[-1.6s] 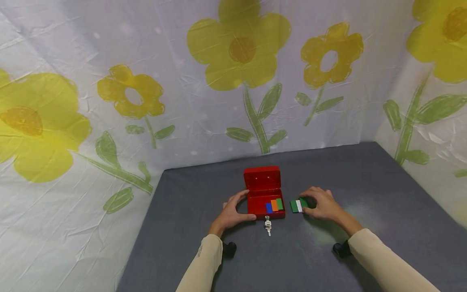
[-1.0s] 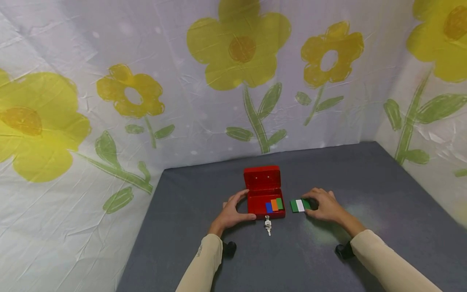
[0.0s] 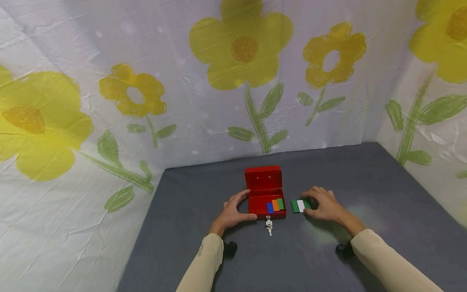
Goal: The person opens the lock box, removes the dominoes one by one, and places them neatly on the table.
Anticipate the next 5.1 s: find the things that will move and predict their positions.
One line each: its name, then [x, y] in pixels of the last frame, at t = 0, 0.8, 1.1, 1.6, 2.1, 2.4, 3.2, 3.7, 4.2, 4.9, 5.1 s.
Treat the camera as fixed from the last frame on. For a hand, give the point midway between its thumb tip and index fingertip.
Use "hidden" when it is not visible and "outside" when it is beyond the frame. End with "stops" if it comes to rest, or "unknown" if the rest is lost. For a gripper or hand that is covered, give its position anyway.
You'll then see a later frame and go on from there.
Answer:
blue domino: [270, 208] [270, 208] [270, 208] [270, 208] [269, 206] [269, 206] [269, 204] [270, 200] [276, 198] [289, 197] [294, 198]
right hand: [297, 203] [276, 200] [270, 203] [265, 206] [264, 205] [262, 205] [262, 204] [264, 201] [269, 198] [282, 196] [287, 197]

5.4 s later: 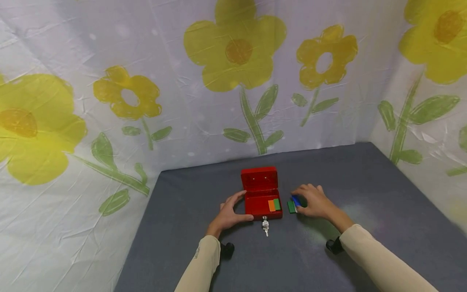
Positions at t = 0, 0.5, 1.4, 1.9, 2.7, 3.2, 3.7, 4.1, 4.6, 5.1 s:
blue domino: [296, 201] [303, 202] [308, 204] hidden hidden [308, 203] stops
right hand: [289, 200] [297, 201] [301, 203] [284, 197] [267, 204] [266, 205] [265, 206] [264, 204] [266, 200] [270, 197]

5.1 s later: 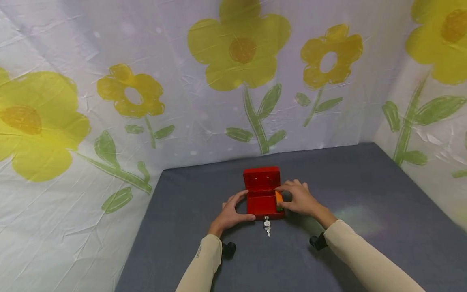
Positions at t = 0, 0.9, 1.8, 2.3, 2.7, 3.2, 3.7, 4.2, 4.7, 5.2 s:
orange domino: [279, 198] [293, 197] [315, 201] stops
right hand: [272, 197] [286, 196] [307, 198] [310, 203] [308, 204] [298, 196] [277, 201] [272, 202] [273, 206] [273, 207]

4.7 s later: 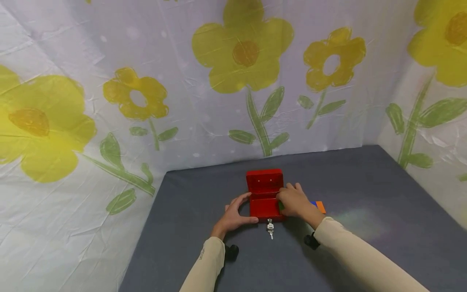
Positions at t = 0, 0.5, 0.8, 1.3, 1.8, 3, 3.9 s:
light green domino: [281, 206] [280, 205] [279, 205] [279, 204] [279, 203] [288, 198] [318, 203]
right hand: [276, 209] [276, 209] [274, 209] [272, 206] [271, 204] [280, 197] [310, 200]

